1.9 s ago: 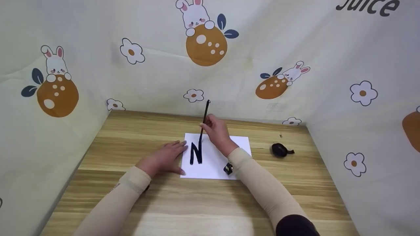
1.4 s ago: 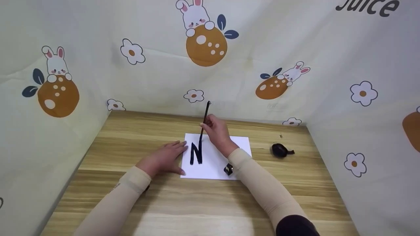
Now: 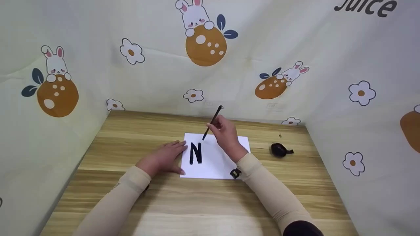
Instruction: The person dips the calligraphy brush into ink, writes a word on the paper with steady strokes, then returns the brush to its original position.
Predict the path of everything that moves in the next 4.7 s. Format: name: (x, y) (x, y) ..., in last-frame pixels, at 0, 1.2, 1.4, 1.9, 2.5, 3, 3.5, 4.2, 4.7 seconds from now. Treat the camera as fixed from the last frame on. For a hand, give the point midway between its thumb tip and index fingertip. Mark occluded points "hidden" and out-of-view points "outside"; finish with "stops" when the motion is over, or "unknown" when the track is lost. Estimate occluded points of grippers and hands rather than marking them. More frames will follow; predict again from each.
black calligraphy brush: (212, 123) (211, 130) (212, 131) (211, 131) (211, 133) (211, 135) (212, 137) (213, 140) (213, 141)
right hand: (207, 127) (206, 134) (205, 135) (205, 136) (205, 138) (205, 141) (206, 144) (207, 147) (208, 147)

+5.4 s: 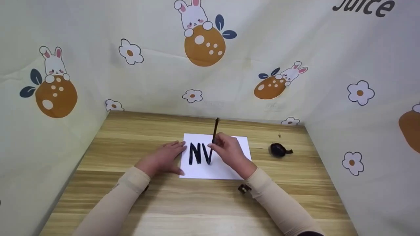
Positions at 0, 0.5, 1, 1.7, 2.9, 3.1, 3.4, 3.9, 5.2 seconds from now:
black calligraphy brush: (214, 140) (216, 137) (219, 133) (218, 131) (218, 128) (218, 127) (219, 126) (219, 125) (225, 122)
right hand: (208, 147) (209, 143) (212, 139) (211, 137) (213, 132) (213, 131) (214, 130) (214, 129) (220, 126)

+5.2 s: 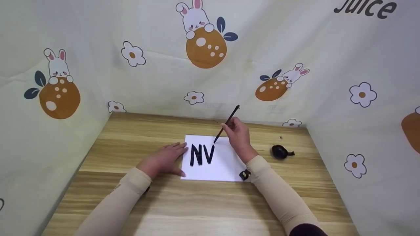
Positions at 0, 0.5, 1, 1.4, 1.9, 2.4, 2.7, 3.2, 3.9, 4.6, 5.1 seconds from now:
black calligraphy brush: (226, 124) (228, 125) (226, 129) (225, 131) (224, 132) (224, 133) (224, 134) (223, 137) (222, 139) (221, 142) (222, 143)
right hand: (221, 127) (222, 129) (220, 133) (219, 134) (219, 136) (219, 138) (218, 140) (218, 142) (216, 145) (216, 149) (216, 150)

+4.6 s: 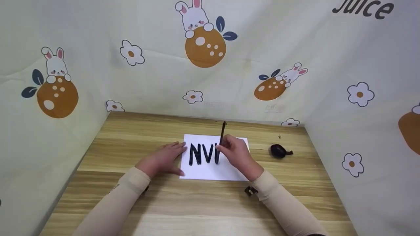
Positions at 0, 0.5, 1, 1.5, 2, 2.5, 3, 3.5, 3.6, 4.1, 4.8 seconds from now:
black calligraphy brush: (220, 141) (221, 142) (221, 143) (226, 139) (232, 133) (232, 131) (230, 132) (229, 134) (228, 134) stops
right hand: (216, 149) (215, 149) (216, 150) (220, 144) (225, 138) (226, 136) (224, 136) (223, 138) (223, 138) (223, 140) (221, 142)

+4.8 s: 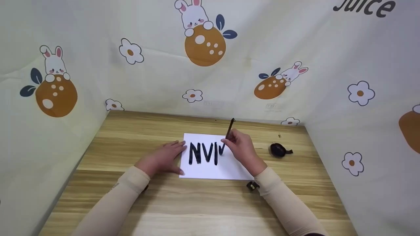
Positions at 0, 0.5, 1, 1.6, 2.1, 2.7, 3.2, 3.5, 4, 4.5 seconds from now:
black calligraphy brush: (227, 136) (226, 138) (225, 141) (225, 142) (225, 142) (234, 133) stops
right hand: (221, 141) (221, 144) (220, 147) (220, 148) (220, 149) (228, 138) (230, 134) (229, 134) stops

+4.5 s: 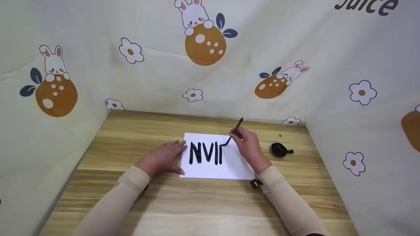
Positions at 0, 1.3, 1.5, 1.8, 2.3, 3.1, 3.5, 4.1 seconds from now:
black calligraphy brush: (234, 131) (234, 135) (234, 136) (232, 138) (231, 140) (226, 143) (226, 142) (234, 136)
right hand: (228, 136) (228, 140) (227, 141) (226, 143) (224, 146) (220, 149) (218, 149) (225, 143)

